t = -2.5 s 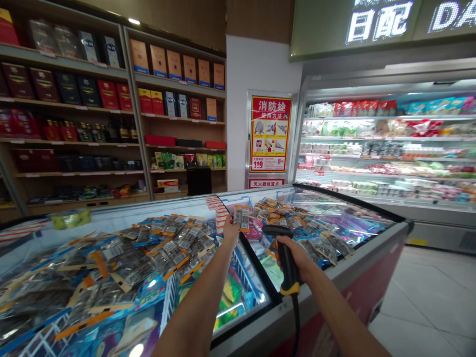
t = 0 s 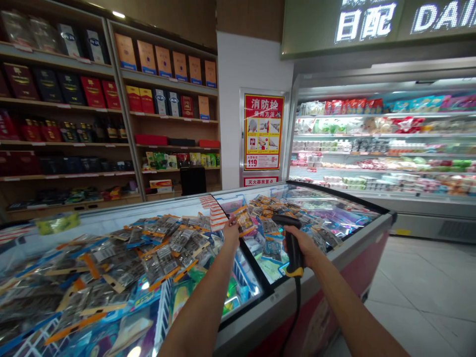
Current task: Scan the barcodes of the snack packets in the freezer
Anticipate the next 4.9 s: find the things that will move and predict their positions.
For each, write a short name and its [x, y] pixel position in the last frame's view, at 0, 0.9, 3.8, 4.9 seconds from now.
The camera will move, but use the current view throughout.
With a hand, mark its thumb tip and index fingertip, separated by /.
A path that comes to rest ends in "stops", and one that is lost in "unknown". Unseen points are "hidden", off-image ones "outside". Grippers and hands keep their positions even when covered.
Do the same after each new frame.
black and yellow barcode scanner: [292, 245] [272, 250] [267, 255] [273, 249]
orange-edged snack packet: [242, 220] [230, 225] hidden hidden
left hand: [238, 223]/[236, 216] [228, 223]/[234, 222] [221, 210]/[221, 211] [220, 214]/[223, 212]
right hand: [284, 227]/[284, 235] [264, 231]/[262, 239] [258, 235]/[258, 245] [261, 227]/[260, 239]

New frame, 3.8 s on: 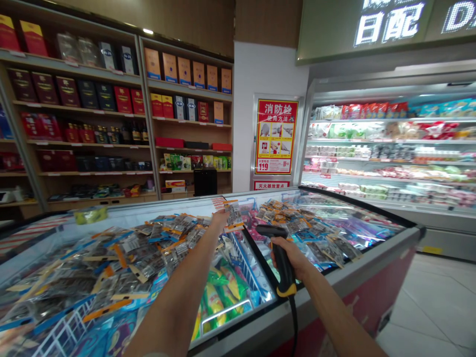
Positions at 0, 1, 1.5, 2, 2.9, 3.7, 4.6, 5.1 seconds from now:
black and yellow barcode scanner: [281, 260] [288, 254] [293, 255] [291, 248] [301, 245] [330, 257] [290, 261] [300, 255]
orange-edged snack packet: [233, 215] [236, 217] [235, 217] hidden hidden [207, 221] stops
blue-edged snack packet: hidden hidden hidden hidden hidden [293, 252] [236, 223] [229, 217]
right hand: [273, 239]/[272, 248] [275, 231]/[275, 243] [282, 232]/[281, 243] [280, 226]/[280, 238] [291, 227]/[291, 236] [320, 238]/[320, 246] [280, 237]/[277, 247] [290, 234]/[290, 244]

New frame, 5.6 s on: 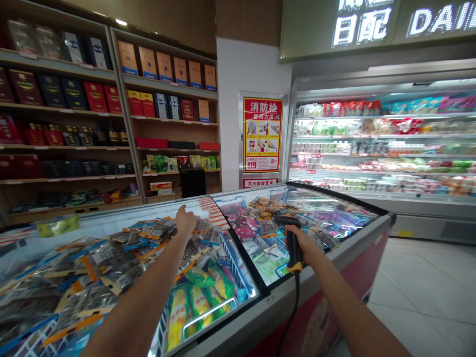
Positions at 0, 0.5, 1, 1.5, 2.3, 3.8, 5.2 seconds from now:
black and yellow barcode scanner: [292, 243] [299, 246] [295, 245] [253, 243] [272, 237] [335, 238] [278, 246]
orange-edged snack packet: hidden [268, 230] [260, 220] [226, 210] [226, 213] hidden hidden
blue-edged snack packet: hidden hidden hidden hidden hidden [314, 239] [235, 218]
left hand: [192, 212]/[188, 204] [267, 235]/[264, 225] [259, 227]/[258, 214] [225, 220]/[224, 205] [223, 223]/[225, 207] [328, 257]/[326, 242] [238, 229]/[233, 216]
right hand: [286, 226]/[285, 235] [293, 230]/[292, 236] [290, 227]/[288, 235] [246, 226]/[245, 235] [264, 220]/[264, 228] [328, 224]/[328, 230] [271, 227]/[269, 236]

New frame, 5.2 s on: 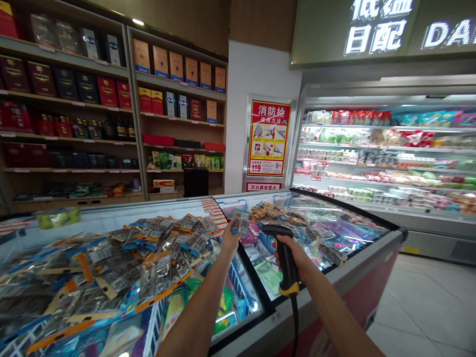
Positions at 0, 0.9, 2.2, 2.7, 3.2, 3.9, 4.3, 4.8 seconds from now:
black and yellow barcode scanner: [285, 258] [285, 253] [329, 259] hidden hidden [274, 258] [281, 253] [315, 256]
clear snack packet with dark contents: hidden hidden [284, 242] [271, 247] [233, 221] [225, 220] [187, 223] hidden
right hand: [278, 237]/[275, 246] [277, 232]/[276, 241] [322, 240]/[320, 249] unknown

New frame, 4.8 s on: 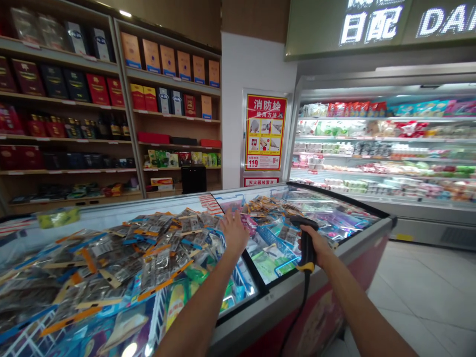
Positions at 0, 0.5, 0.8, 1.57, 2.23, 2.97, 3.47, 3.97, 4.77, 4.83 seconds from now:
black and yellow barcode scanner: [306, 243] [318, 245] [304, 247] [270, 248] [294, 240] [304, 243] [281, 252] [277, 252] [295, 243] [297, 243]
blue-edged snack packet: hidden [281, 229] [271, 228] [226, 215] [220, 228] [220, 228] hidden hidden hidden hidden
orange-edged snack packet: hidden hidden hidden hidden hidden hidden [235, 213] [231, 213] [190, 225] [190, 225]
left hand: [244, 227]/[239, 211] [293, 245]/[284, 231] [271, 240]/[268, 222] [235, 225]/[226, 211] [206, 217]/[198, 203] unknown
right hand: [299, 227]/[300, 234] [311, 229]/[311, 236] [297, 229]/[296, 238] [263, 227]/[261, 236] [287, 223]/[287, 231] [297, 226]/[296, 234] [272, 234]/[271, 242] [267, 234]/[266, 243] [287, 227]/[287, 235] [290, 227]/[289, 234]

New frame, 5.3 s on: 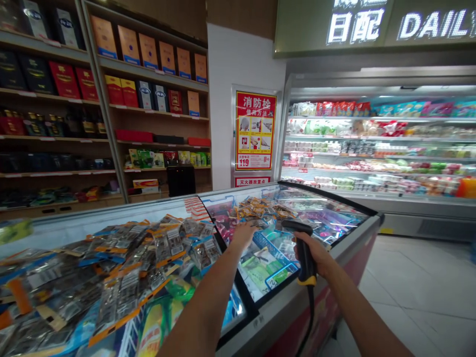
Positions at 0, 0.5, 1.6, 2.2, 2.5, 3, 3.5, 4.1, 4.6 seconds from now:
black and yellow barcode scanner: [304, 251] [289, 255] [274, 273] [269, 266] [268, 267] [257, 269] [255, 265] [250, 267] [269, 251]
blue-edged snack packet: [255, 225] [238, 218] [223, 215] [219, 216] [219, 217] [213, 217] [214, 215] [211, 216] [185, 224]
left hand: [253, 235]/[257, 233] [230, 207]/[232, 209] [210, 205]/[213, 206] [207, 212]/[214, 212] [217, 217]/[213, 210] [208, 216]/[208, 206] [209, 221]/[208, 208] [205, 224]/[212, 206] [181, 222]/[183, 215]
right hand: [294, 233]/[294, 241] [280, 235]/[278, 244] [261, 248]/[260, 259] [258, 244]/[258, 255] [256, 244]/[257, 255] [246, 244]/[245, 256] [245, 239]/[244, 252] [240, 242]/[239, 253] [261, 231]/[260, 239]

